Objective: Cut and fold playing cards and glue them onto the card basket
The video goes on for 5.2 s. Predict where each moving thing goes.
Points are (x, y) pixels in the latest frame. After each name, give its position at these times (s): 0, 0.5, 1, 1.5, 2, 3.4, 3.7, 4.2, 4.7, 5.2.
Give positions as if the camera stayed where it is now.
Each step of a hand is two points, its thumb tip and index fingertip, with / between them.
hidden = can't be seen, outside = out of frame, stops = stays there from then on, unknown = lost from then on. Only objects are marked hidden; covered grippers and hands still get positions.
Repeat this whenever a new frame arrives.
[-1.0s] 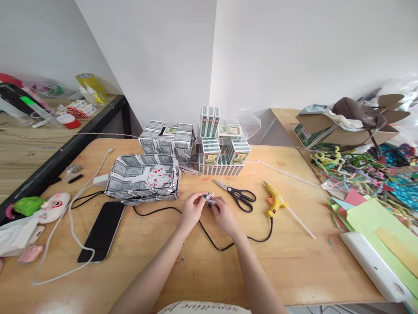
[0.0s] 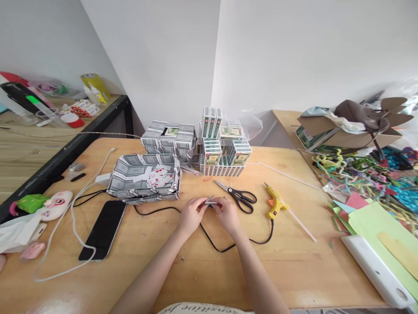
folded playing card pieces: (210, 201) (213, 202) (207, 201) hidden hidden (192, 183) stops
bunch of cut playing card strips: (159, 177) (159, 177) (159, 177) (159, 177) (159, 177) (163, 178) (164, 179) (160, 177) (165, 179) (160, 164)
left hand: (206, 206)/(210, 199) (206, 209)/(213, 203) (201, 202)/(202, 205) unknown

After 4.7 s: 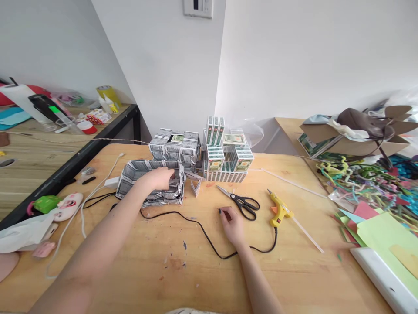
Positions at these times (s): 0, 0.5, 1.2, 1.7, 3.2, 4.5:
bunch of cut playing card strips: (170, 183) (165, 169) (212, 202) (212, 202) (212, 202) (222, 204)
left hand: (166, 186)/(172, 180) (161, 176)/(166, 169) (193, 179)/(197, 170) (163, 187)/(166, 179) (164, 184)/(162, 171) (219, 208)/(220, 210)
right hand: (222, 212)/(220, 212) (222, 212)/(219, 212) (225, 211)/(222, 211) (225, 211)/(222, 211) (231, 209)/(227, 208) (229, 211)/(226, 209)

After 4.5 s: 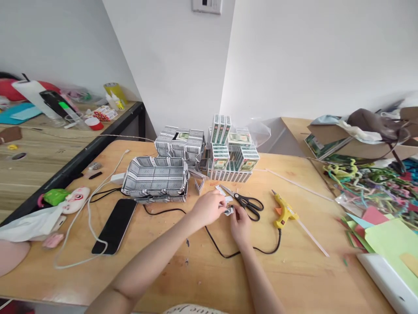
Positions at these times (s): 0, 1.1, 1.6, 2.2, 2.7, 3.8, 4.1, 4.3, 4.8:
bunch of cut playing card strips: (225, 203) (216, 205) (216, 205) (216, 205) (216, 204) (217, 206) (216, 206) (218, 206) (210, 209)
left hand: (223, 207)/(224, 209) (174, 205)/(178, 199) (182, 202)/(181, 193) (200, 212)/(203, 205) (209, 217)/(211, 204) (209, 207)/(210, 203) (206, 206)/(210, 208) (210, 211)/(214, 212) (203, 213)/(206, 207)
right hand: (233, 210)/(229, 208) (233, 210)/(230, 208) (237, 210)/(234, 205) (235, 208)/(239, 196) (223, 194)/(221, 186) (230, 203)/(227, 200) (228, 204)/(225, 202) (228, 203)/(226, 204) (218, 209)/(215, 209)

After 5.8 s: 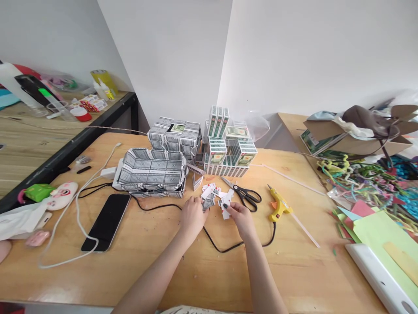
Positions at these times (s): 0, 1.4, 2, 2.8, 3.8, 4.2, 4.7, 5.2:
left hand: (207, 209)/(203, 204) (206, 204)/(206, 203) (220, 214)/(223, 213) (206, 202)/(209, 199) (206, 201)/(209, 199) (212, 199)/(212, 196) (217, 216)/(223, 212) (205, 204)/(206, 203)

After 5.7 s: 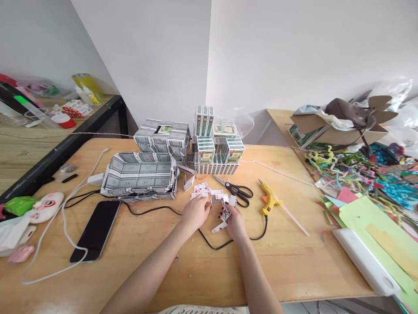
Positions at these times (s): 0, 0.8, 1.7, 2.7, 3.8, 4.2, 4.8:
bunch of cut playing card strips: (225, 208) (227, 206) (226, 206) (221, 205) (212, 207) (216, 213) (215, 212)
left hand: (209, 206)/(210, 205) (214, 202)/(213, 199) (210, 200)/(209, 194) (204, 198)/(207, 198) (205, 201)/(210, 201) (195, 207)/(192, 202) (198, 203)/(200, 204)
right hand: (226, 204)/(226, 204) (229, 202)/(226, 198) (227, 204)/(225, 200) (224, 199)/(223, 197) (209, 203)/(208, 203) (214, 204)/(214, 202) (213, 201)/(210, 201)

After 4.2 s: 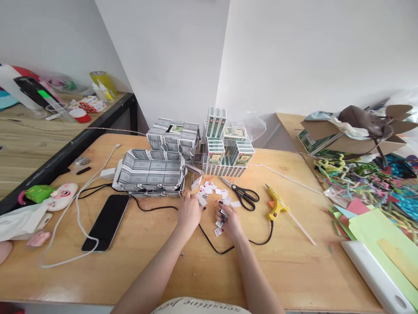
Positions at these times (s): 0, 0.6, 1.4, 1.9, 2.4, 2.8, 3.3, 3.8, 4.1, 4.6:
bunch of cut playing card strips: (222, 215) (221, 213) (227, 209) (229, 204) (237, 207) (239, 211) (219, 204) (214, 198) (219, 204) (214, 211)
left hand: (201, 206)/(198, 201) (204, 203)/(206, 204) (204, 198)/(204, 194) (225, 215)/(229, 212) (218, 229)/(219, 226) (217, 230)/(219, 227) (219, 203)/(222, 205) (219, 198)/(216, 188) (221, 202)/(224, 201) (209, 198)/(212, 199)
right hand: (221, 205)/(220, 203) (220, 202)/(217, 202) (229, 199)/(229, 200) (228, 196)/(229, 202) (241, 198)/(242, 197) (241, 199)/(240, 199) unknown

